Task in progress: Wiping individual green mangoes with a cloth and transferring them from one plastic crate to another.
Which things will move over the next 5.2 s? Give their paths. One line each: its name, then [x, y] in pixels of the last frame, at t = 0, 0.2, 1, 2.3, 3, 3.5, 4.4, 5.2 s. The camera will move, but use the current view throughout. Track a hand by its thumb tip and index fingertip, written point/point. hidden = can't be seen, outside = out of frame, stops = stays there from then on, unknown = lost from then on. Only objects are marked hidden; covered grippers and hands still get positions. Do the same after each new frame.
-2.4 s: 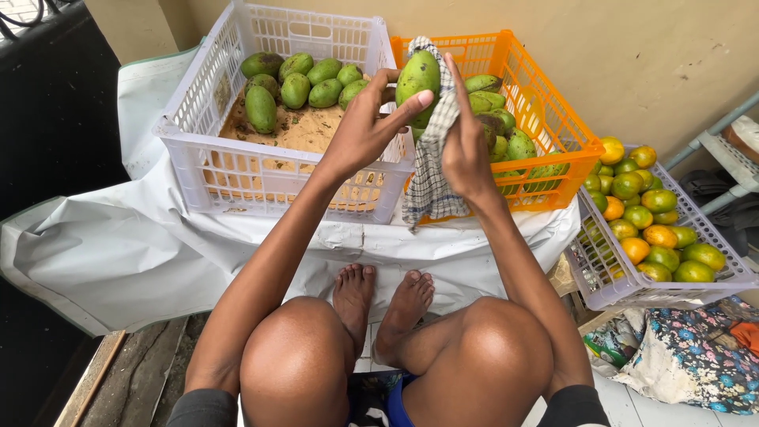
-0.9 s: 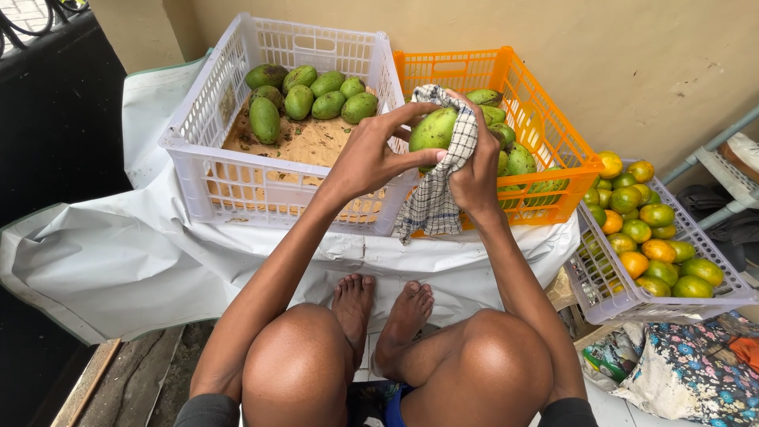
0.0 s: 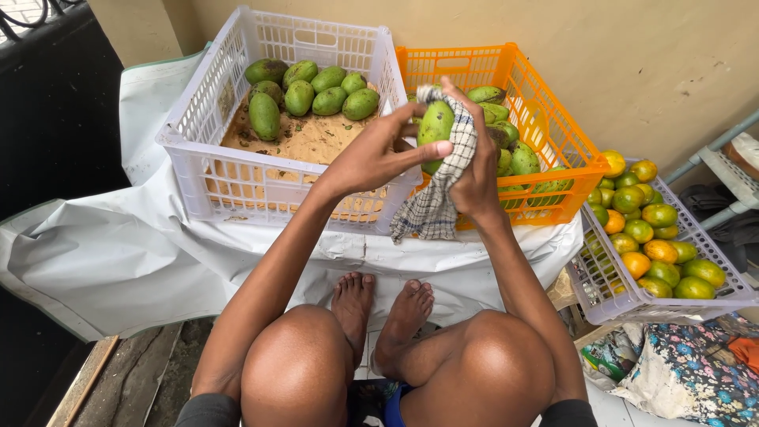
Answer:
green mango: [435, 132] [436, 125] [434, 107] [434, 107] [437, 92] [450, 114] [444, 123] [431, 132]
checkered cloth: [441, 180] [445, 184] [444, 182] [443, 178] [438, 185] [446, 178] [441, 189] [427, 194]
left hand: [445, 148]/[440, 125] [443, 137]/[441, 115] [443, 132]/[434, 90] [444, 126]/[428, 68] [436, 113]/[418, 45] [446, 142]/[447, 86] [445, 143]/[439, 94] [422, 155]/[436, 104]
right hand: [449, 138]/[449, 90] [450, 133]/[452, 92] [453, 129]/[453, 84] [469, 125]/[475, 86] [465, 122]/[471, 90] [465, 133]/[474, 87] [479, 122]/[468, 81] [455, 120]/[454, 92]

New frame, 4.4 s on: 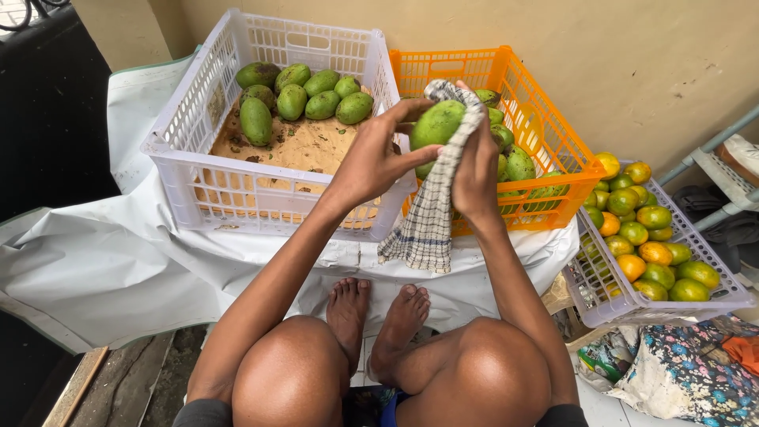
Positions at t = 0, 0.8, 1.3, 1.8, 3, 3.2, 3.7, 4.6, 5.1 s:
green mango: [438, 127] [424, 136] [433, 134] [436, 111] [428, 120] [405, 106] [417, 104] [427, 120] [410, 95]
checkered cloth: [435, 195] [421, 200] [430, 187] [437, 191] [424, 177] [415, 177] [423, 176] [423, 179] [412, 177]
left hand: [439, 148]/[432, 98] [415, 160]/[429, 108] [436, 157]/[434, 108] [440, 122]/[432, 85] [438, 141]/[425, 96] [419, 127]/[404, 77] [431, 127]/[411, 78] [436, 142]/[427, 92] [419, 121]/[401, 70]
right hand: [473, 127]/[461, 85] [449, 125]/[447, 96] [488, 109]/[471, 92] [469, 113]/[480, 107] [455, 143]/[448, 89] [420, 159]/[421, 99] [436, 152]/[444, 87] [453, 146]/[453, 89] [426, 160]/[429, 100]

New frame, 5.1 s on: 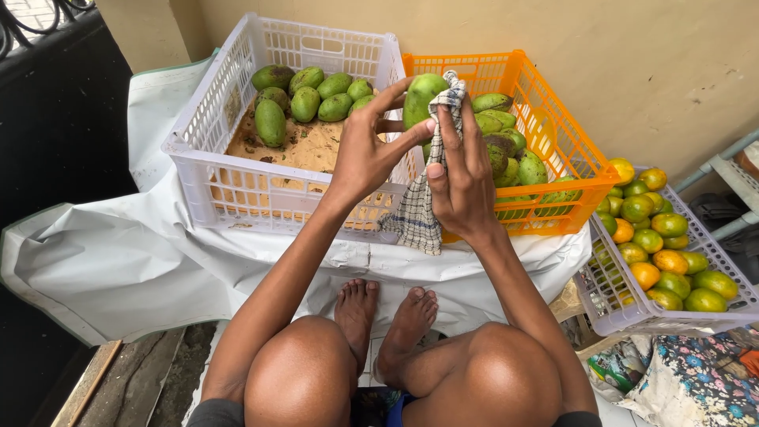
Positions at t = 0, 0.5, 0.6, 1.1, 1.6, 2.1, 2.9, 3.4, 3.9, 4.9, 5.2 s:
green mango: [425, 103] [440, 116] [427, 112] [441, 119] [438, 126] [434, 112] [446, 123] [449, 137] [438, 138] [439, 114] [452, 139]
checkered cloth: [425, 184] [430, 190] [423, 188] [431, 187] [430, 194] [429, 185] [442, 186] [441, 186] [428, 184] [427, 182] [450, 195]
left hand: [434, 129]/[416, 78] [443, 139]/[432, 91] [441, 136]/[426, 86] [444, 141]/[435, 96] [445, 145]/[436, 103] [440, 136]/[429, 93] [447, 154]/[435, 89] [444, 167]/[455, 108] [439, 155]/[447, 108] [444, 139]/[443, 81] [451, 159]/[463, 102]
right hand: [439, 167]/[444, 108] [462, 156]/[469, 94] [443, 164]/[446, 104] [461, 149]/[470, 93] [455, 159]/[468, 101] [447, 152]/[476, 104] [480, 159]/[482, 105] [473, 152]/[477, 102] [444, 154]/[444, 107] [460, 148]/[460, 96] [482, 135]/[477, 97]

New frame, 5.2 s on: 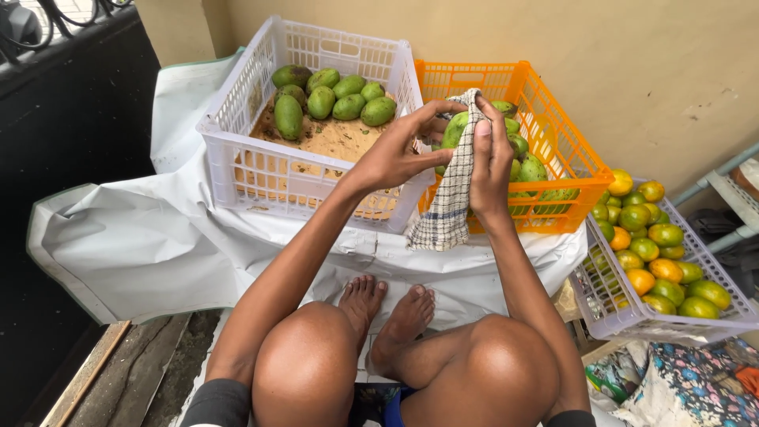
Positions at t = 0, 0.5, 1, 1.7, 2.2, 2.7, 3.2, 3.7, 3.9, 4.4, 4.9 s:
green mango: [457, 132] [446, 114] [440, 106] [441, 108] [454, 124] [458, 118] [461, 129] [449, 133] [456, 132] [455, 127] [474, 121]
checkered cloth: [453, 184] [442, 168] [436, 169] [443, 176] [445, 178] [439, 170] [441, 177] [449, 175] [447, 184] [441, 184] [461, 184]
left hand: [454, 150]/[467, 98] [451, 139]/[443, 92] [448, 130]/[439, 79] [446, 130]/[439, 92] [459, 144]/[455, 101] [455, 141]/[458, 95] [460, 150]/[464, 109] [452, 153]/[465, 103] [457, 151]/[458, 100] [462, 139]/[453, 103] [473, 140]/[467, 94]
right hand: [484, 128]/[480, 95] [473, 134]/[478, 93] [464, 136]/[467, 98] [459, 141]/[472, 108] [483, 142]/[476, 112] [477, 143]/[490, 94] [472, 145]/[489, 100] [473, 135]/[484, 102] [504, 130]/[485, 127] [476, 145]/[485, 119] [518, 127]/[486, 131]

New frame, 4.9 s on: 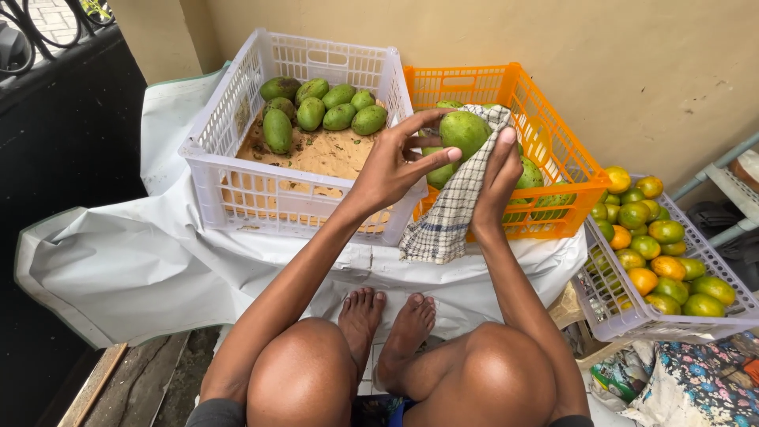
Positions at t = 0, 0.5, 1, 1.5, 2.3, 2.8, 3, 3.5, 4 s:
green mango: [464, 134] [462, 134] [451, 140] [446, 149] [454, 140] [444, 128] [450, 137] [449, 141] [440, 123]
checkered cloth: [454, 197] [441, 200] [433, 198] [437, 194] [439, 202] [434, 189] [439, 200] [432, 200] [433, 192]
left hand: [463, 154]/[456, 107] [455, 153]/[454, 115] [454, 159]/[455, 117] [446, 168]/[454, 131] [455, 155]/[457, 116] [451, 144]/[449, 100] [450, 149]/[454, 111] [447, 154]/[450, 124] [436, 132]/[435, 99]
right hand: [510, 137]/[478, 141] [492, 149]/[482, 115] [465, 141]/[461, 117] [471, 132]/[459, 128] [483, 148]/[465, 114] [463, 143]/[470, 100] [468, 142]/[463, 110] [468, 148]/[467, 118] [466, 141]/[463, 113]

